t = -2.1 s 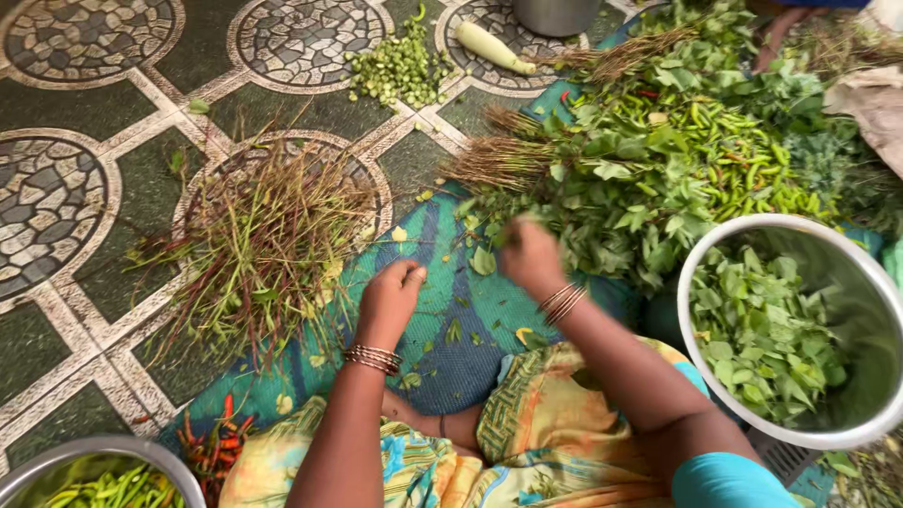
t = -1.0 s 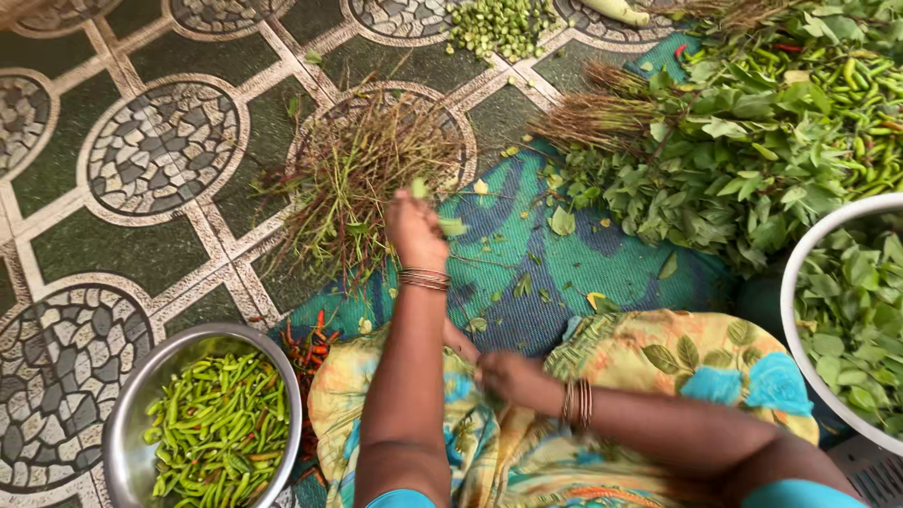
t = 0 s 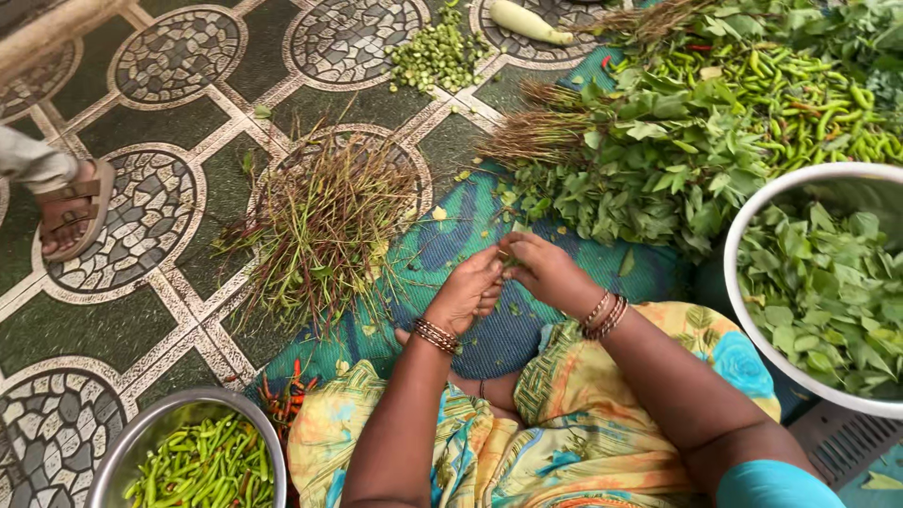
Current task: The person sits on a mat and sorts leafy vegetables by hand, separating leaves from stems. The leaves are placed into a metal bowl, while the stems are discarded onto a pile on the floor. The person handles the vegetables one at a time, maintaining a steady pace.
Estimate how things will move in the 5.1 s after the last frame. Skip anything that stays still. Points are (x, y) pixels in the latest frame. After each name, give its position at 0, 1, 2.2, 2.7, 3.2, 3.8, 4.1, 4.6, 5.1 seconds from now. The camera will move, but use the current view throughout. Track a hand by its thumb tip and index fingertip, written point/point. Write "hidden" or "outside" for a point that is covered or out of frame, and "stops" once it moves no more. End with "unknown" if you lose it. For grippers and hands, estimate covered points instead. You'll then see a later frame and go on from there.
thin leafy sprig: (501, 257) (485, 275) hidden hidden hidden hidden hidden hidden hidden
thin leafy sprig: hidden hidden hidden (585, 176) (584, 175) (473, 269) (465, 291) (470, 283) (460, 291)
left hand: (501, 263)/(508, 245) (487, 279)/(487, 274) (396, 255)/(391, 247) (450, 274)/(444, 263) (454, 277)/(449, 269) (436, 237)/(446, 238) (422, 246)/(423, 253) (431, 241)/(441, 236) (436, 241)/(452, 238)
right hand: (508, 273)/(507, 252) (490, 295)/(485, 303) (609, 200)/(610, 193) (598, 171)/(589, 173) (579, 182)/(575, 185) (494, 310)/(491, 298) (499, 309)/(493, 301) (518, 307)/(503, 285) (471, 304)/(471, 314)

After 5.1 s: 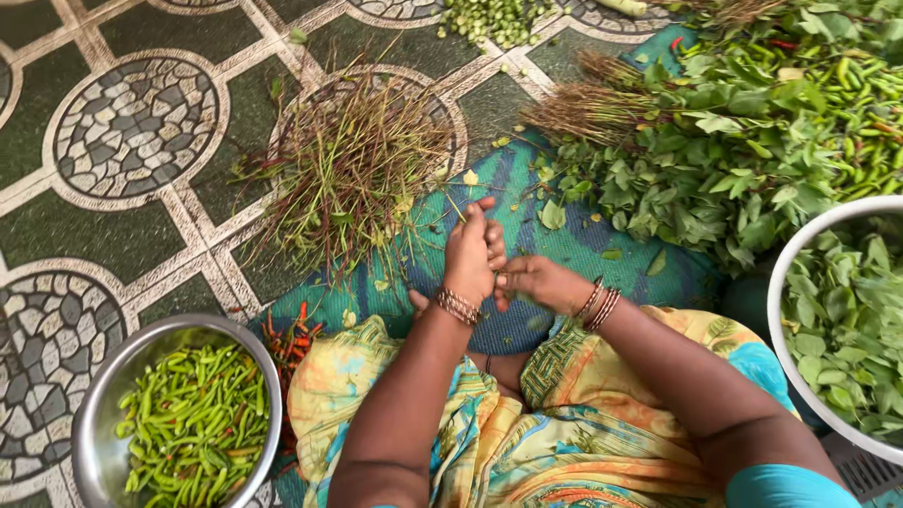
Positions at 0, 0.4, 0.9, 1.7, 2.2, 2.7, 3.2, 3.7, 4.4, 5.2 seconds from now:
large bunch of leafy greens with roots: (669, 148) (669, 148) (669, 148) (669, 148) (689, 133) (684, 171) (663, 177) stops
thin leafy sprig: (491, 261) (177, 236) hidden hidden hidden hidden hidden hidden hidden hidden
left hand: (476, 205)/(493, 205) (180, 233)/(187, 217) (500, 258)/(497, 222) (571, 398)/(572, 380) (527, 335)/(521, 310) (501, 305)/(486, 284) (492, 292)/(479, 272) (495, 291)/(484, 266) (494, 221)/(500, 226) (485, 221)/(500, 220)
right hand: (501, 277)/(497, 286) (562, 254)/(563, 266) (819, 165)/(797, 171) (674, 178)/(680, 150) (735, 129)/(737, 86) (575, 293)/(581, 283) (607, 212)/(620, 206) (609, 206)/(620, 196) (521, 268)/(515, 266) (516, 273)/(511, 279)

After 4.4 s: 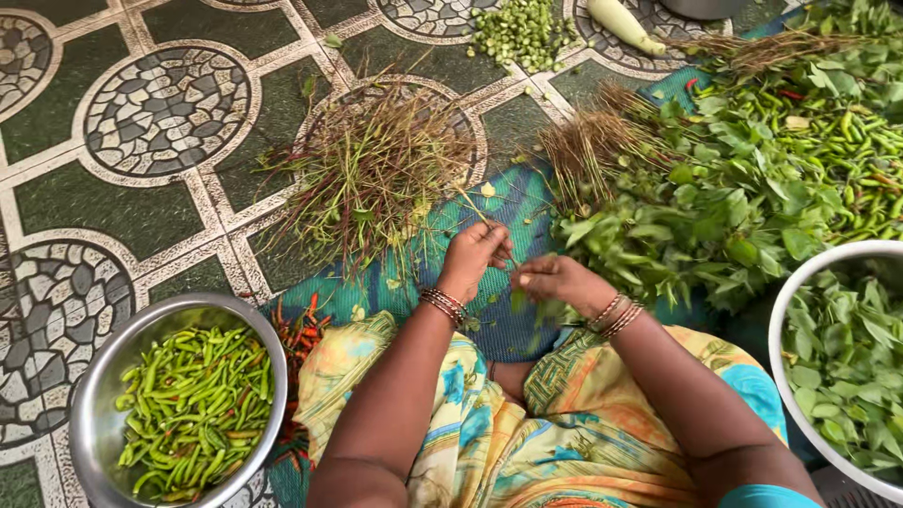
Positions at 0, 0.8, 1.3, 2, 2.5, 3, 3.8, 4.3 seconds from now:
long leafy sprig with reddish stem: (505, 251) (510, 260) (434, 238) (444, 232) (314, 205) (368, 207) (402, 217) hidden
left hand: (502, 230)/(508, 235) (494, 229)/(509, 229) (423, 199)/(435, 206) (421, 202)/(437, 214) (307, 203)/(322, 207) (342, 194)/(360, 198) (381, 197)/(395, 205) (399, 189)/(395, 180)
right hand: (525, 277)/(518, 275) (520, 282)/(515, 287) (532, 281)/(522, 276) (489, 297)/(484, 304) (687, 266)/(668, 261) (855, 273)/(867, 262) (479, 362)/(507, 356) (675, 292)/(680, 289)

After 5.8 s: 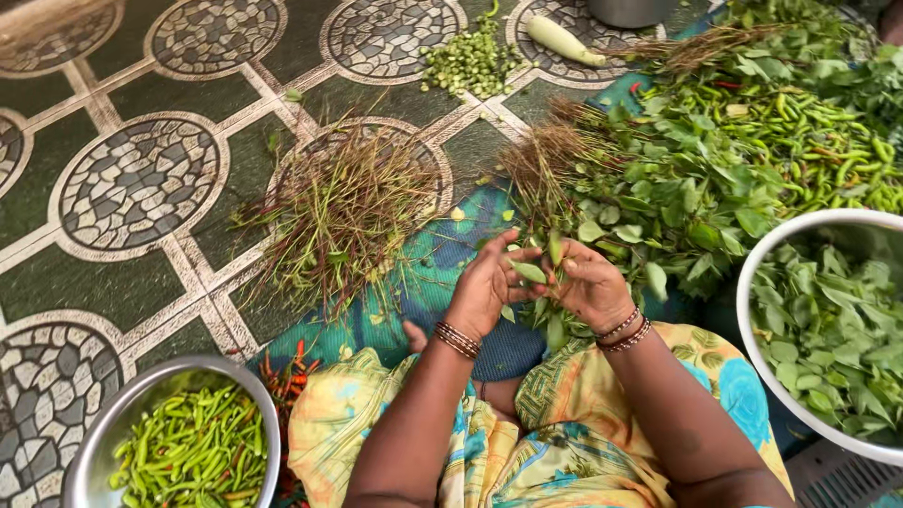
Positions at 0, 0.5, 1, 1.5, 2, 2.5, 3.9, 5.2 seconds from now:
leafy sprig with curved reddish stem: (543, 268) (578, 254) (610, 281) (586, 269) (552, 235) (556, 267) (522, 271) (532, 270)
left hand: (494, 249)/(518, 242) (565, 300)/(547, 263) (589, 305)/(597, 281) (516, 289)/(536, 241) (504, 259)/(491, 255) (522, 277)/(504, 288) (512, 274)/(495, 283) (497, 268)/(494, 274)
right hand: (571, 258)/(554, 251) (603, 280)/(626, 225) (646, 312)/(677, 259) (643, 245)/(651, 236) (599, 252)/(591, 241) (618, 221)/(621, 217) (535, 274)/(537, 261) (560, 265)/(562, 263)

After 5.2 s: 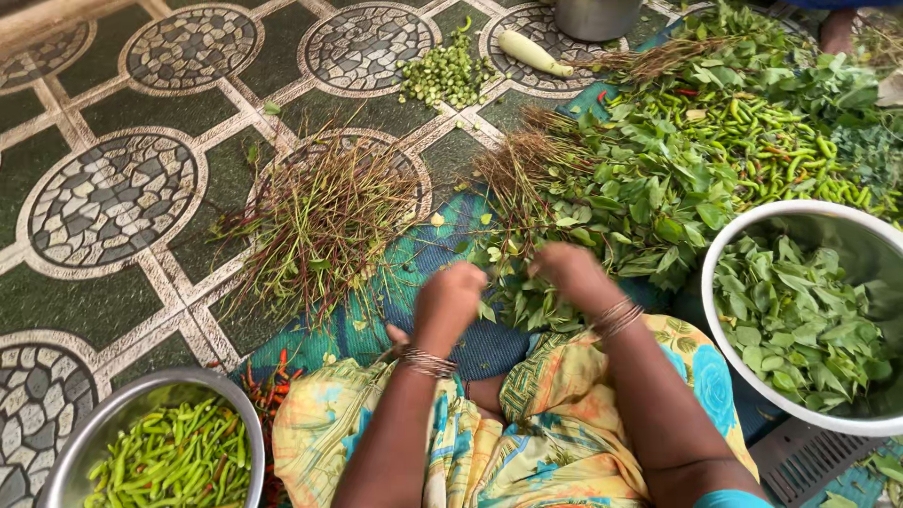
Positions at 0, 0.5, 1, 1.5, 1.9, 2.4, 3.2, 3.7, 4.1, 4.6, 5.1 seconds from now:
leafy sprig with curved reddish stem: (508, 275) (530, 276) (490, 289) (399, 271) (329, 189) hidden hidden hidden hidden hidden hidden
long leafy sprig with reddish stem: hidden hidden hidden hidden hidden (488, 267) (462, 288) (459, 291) (437, 281) (433, 294) (235, 249)
left hand: (473, 274)/(472, 281) (517, 293)/(523, 278) (487, 276)/(494, 278) (389, 249)/(402, 253) (329, 212)/(320, 194) (391, 257)/(386, 249) (444, 258)/(446, 257) (462, 265)/(457, 275) (431, 249)/(432, 257) (416, 240)/(426, 254) (238, 243)/(245, 240)
right hand: (535, 269)/(537, 267) (526, 299)/(524, 306) (484, 314)/(489, 315) (735, 214)/(732, 219) (679, 220)/(678, 212) (483, 275)/(491, 272) (480, 313)/(472, 309) (467, 316)/(467, 306) (498, 279)/(490, 280) (452, 322)/(448, 331) (443, 386)/(444, 397)

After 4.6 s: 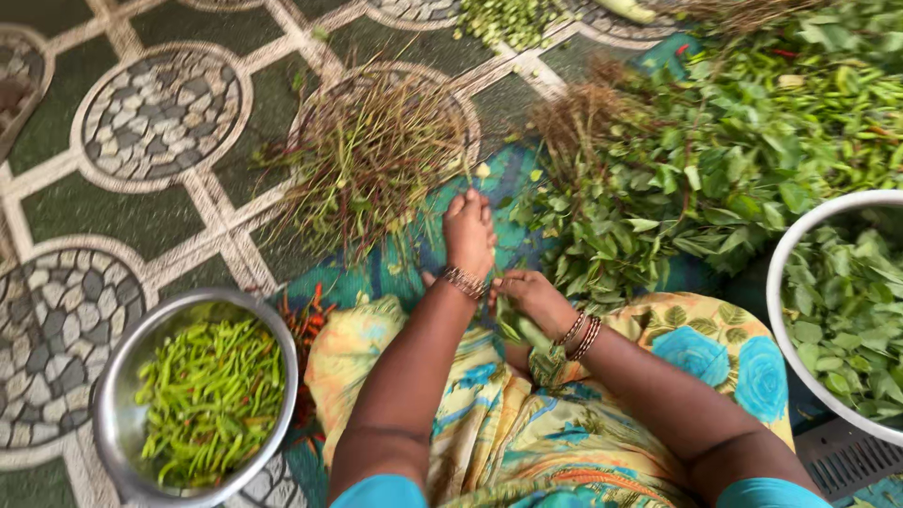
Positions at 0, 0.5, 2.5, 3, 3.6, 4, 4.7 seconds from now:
long leafy sprig with reddish stem: (483, 247) (294, 182) hidden hidden hidden hidden hidden
thin leafy sprig: hidden hidden hidden hidden (548, 211) (482, 250) (493, 241)
left hand: (471, 190)/(479, 205) (297, 176)/(303, 174) (397, 214)/(397, 191) (439, 197)/(434, 186) (483, 198)/(493, 204) (455, 198)/(461, 198) (487, 214)/(491, 211)
right hand: (498, 278)/(494, 286) (486, 340)/(486, 350) (831, 216)/(842, 204) (715, 207)/(729, 212) (573, 238)/(587, 241) (522, 302)/(524, 295) (518, 316)/(524, 312)

